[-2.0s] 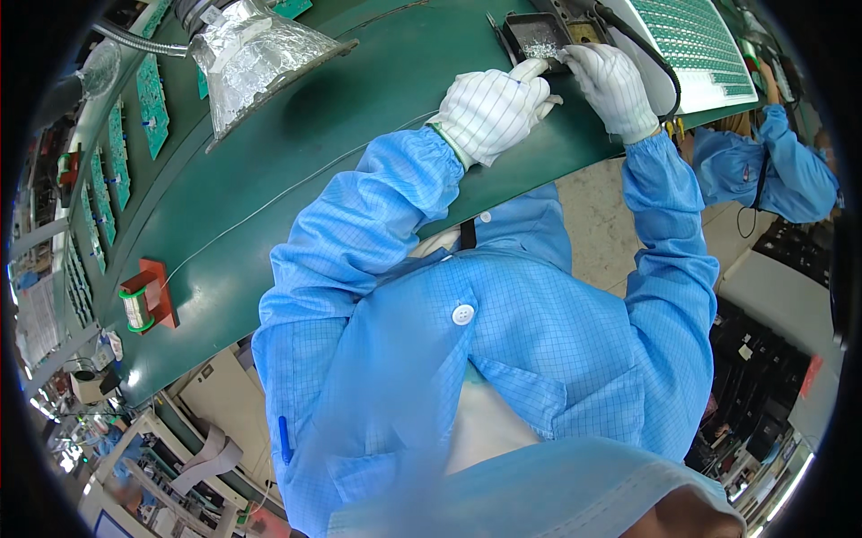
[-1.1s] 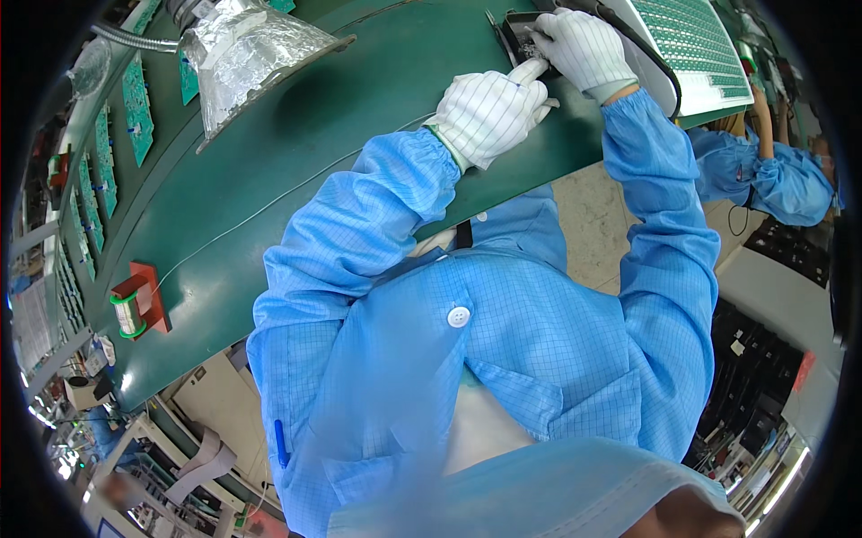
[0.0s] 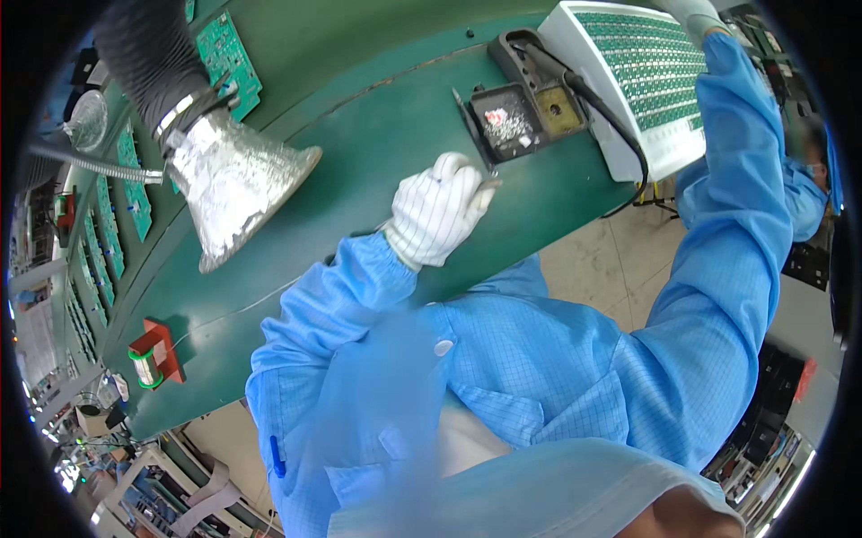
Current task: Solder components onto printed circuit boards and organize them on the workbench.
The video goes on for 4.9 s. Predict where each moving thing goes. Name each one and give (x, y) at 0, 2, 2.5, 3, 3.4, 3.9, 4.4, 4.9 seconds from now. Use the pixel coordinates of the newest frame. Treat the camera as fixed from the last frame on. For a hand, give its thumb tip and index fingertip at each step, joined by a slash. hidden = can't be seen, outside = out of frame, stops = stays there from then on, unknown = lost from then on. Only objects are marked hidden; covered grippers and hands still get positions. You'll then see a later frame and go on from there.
green printed circuit board panel: hidden (348, 251) (309, 244) stops
rotary encoder with blue shaft: hidden hidden hidden hidden (526, 192) (356, 291) (356, 228) (339, 198)
rotary encoder with blue shaft: hidden hidden hidden hidden (537, 193) (359, 300) (345, 269) (334, 252)
left hand: (486, 189)/(470, 182) (265, 333)/(251, 323) (212, 304)/(207, 302) (319, 316)/(318, 310) (366, 319)/(358, 307) (385, 285)/(332, 285) (371, 255)/(333, 249) (364, 251)/(329, 241)
right hand: outside (721, 83)/(719, 87) (704, 115)/(697, 101) (701, 97)/(707, 95) (583, 181)/(566, 171) (381, 288)/(353, 276) (365, 223)/(357, 197) (349, 193)/(344, 177)

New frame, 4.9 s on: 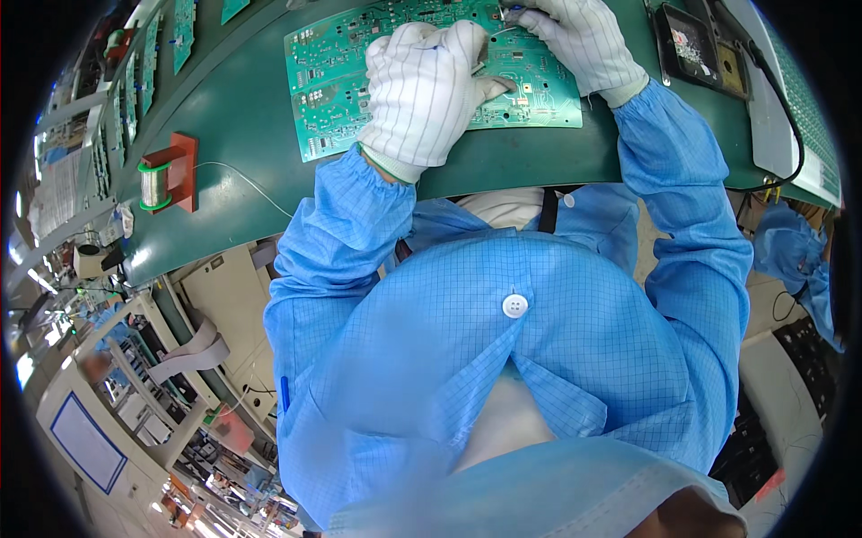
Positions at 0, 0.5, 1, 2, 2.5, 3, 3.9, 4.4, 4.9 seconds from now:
rotary encoder with blue shaft: (510, 13) (510, 17) hidden hidden (499, 35) stops
rotary encoder with blue shaft: (480, 65) (476, 63) (470, 45) (523, 85) (526, 111) stops
black soldering iron: (757, 55) (757, 55) (757, 55) (757, 55) (774, 94) (764, 120) (602, 93) stops
thin solder wire: (256, 186) (256, 186) (256, 186) (256, 186) (256, 186) (235, 157) hidden hidden hidden
left hand: (505, 88)/(473, 57) (504, 87)/(470, 60) (474, 68)/(463, 48) (509, 96)/(510, 78) (399, 126)/(353, 119) (365, 60)/(393, 69) outside (487, 2)/outside (467, 7)/(439, 3)
right hand: (513, 23)/(513, 7) (513, 25)/(509, 7) (507, 23)/(516, 6) (512, 21)/(522, 1) (758, 91)/(766, 73) (768, 120)/(759, 99) (564, 100)/(572, 77) (562, 92)/(579, 73) (564, 94)/(580, 77)

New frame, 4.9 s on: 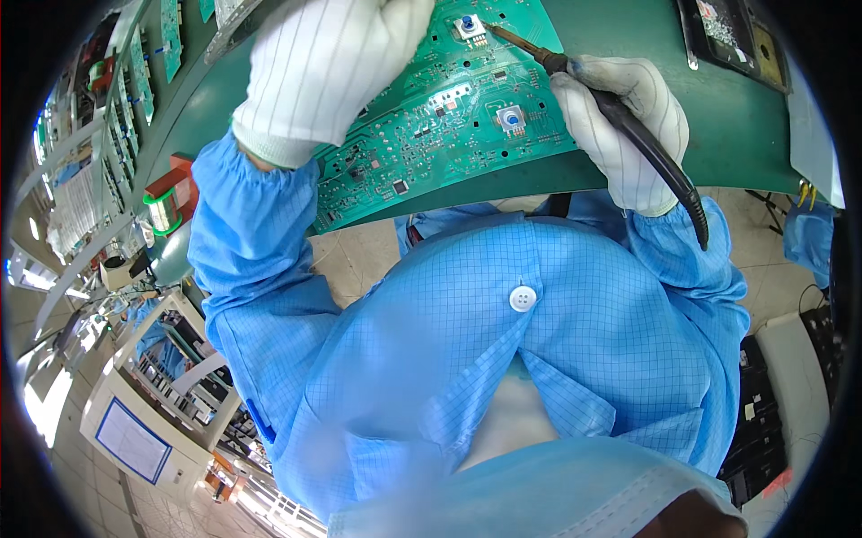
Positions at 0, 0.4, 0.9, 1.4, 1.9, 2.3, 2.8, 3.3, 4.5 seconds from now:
black soldering iron: (602, 100) (603, 102) (626, 104) (489, 164) (475, 145) (468, 145) (479, 145) (458, 161) (635, 78)
thin solder wire: hidden (210, 163) (223, 166) (221, 183) (221, 185) (221, 189) (228, 186) (214, 184) (243, 215)
left hand: (418, 3)/(386, 3) (465, 22)/(402, 14) (442, 40)/(430, 15) (397, 43)/(377, 52) (404, 40)/(383, 44) (413, 42)/(389, 42) (428, 36)/(405, 35) (470, 18)/(409, 14) (406, 91)/(389, 103)
right hand: (558, 91)/(577, 68) (557, 95)/(578, 70) (579, 91)/(599, 70) (489, 118)/(493, 114) (483, 108)/(481, 97) (475, 110)/(476, 98) (485, 111)/(487, 99) (474, 117)/(461, 104) (616, 78)/(618, 53)

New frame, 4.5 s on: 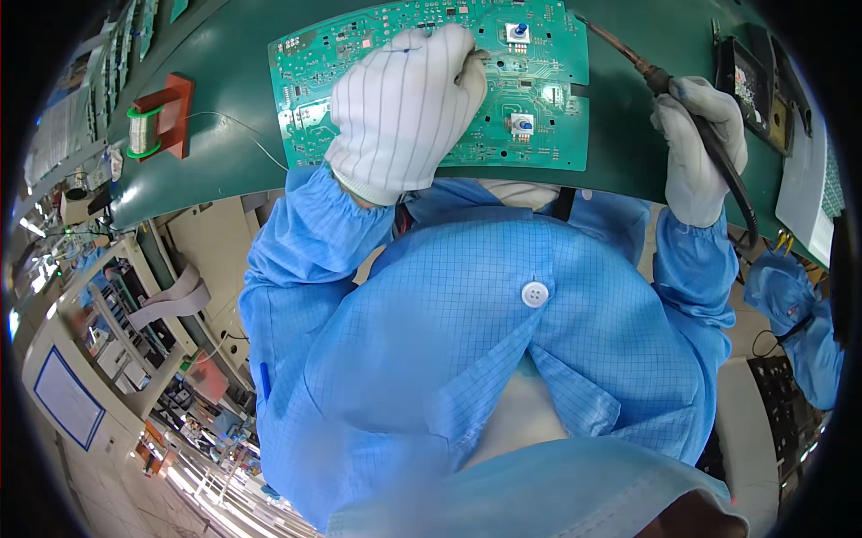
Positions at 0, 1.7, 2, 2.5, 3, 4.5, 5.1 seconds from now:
black soldering iron: (687, 108) (645, 115) (642, 115) (634, 122) (639, 129) (615, 128) (629, 136)
thin solder wire: (249, 134) (261, 77) (292, 50) (263, 85) (277, 78) (263, 98) (272, 94)
left hand: (469, 55)/(450, 60) (485, 46)/(478, 30) (500, 48)/(506, 25) (462, 48)/(457, 40) (465, 51)/(466, 41) (462, 57)/(460, 50) (489, 60)/(483, 50)
right hand: (663, 104)/(672, 85) (625, 129)/(627, 110) (621, 129)/(627, 114) (612, 139)/(617, 120) (618, 141)/(622, 124) (600, 140)/(594, 117) (608, 148)/(600, 125)

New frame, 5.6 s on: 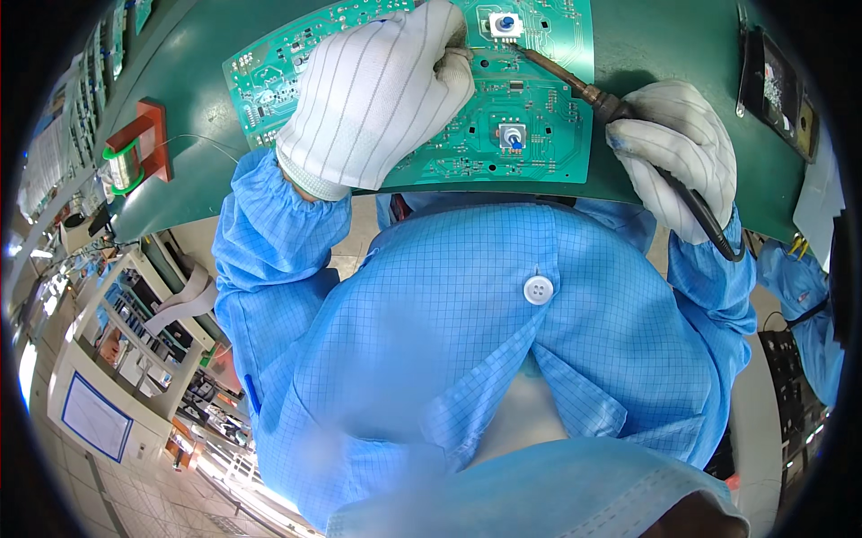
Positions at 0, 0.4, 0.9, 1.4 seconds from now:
black soldering iron: (640, 140) (631, 135) (624, 131) (772, 146)
thin solder wire: (215, 143) (214, 145) (212, 144) (198, 140)
left hand: (445, 55)/(440, 50) (437, 55)/(432, 49) (433, 54)/(425, 47) (434, 12)/(429, 7)
right hand: (622, 145)/(621, 128) (607, 141)/(600, 124) (610, 137)/(604, 121) (764, 156)/(772, 134)

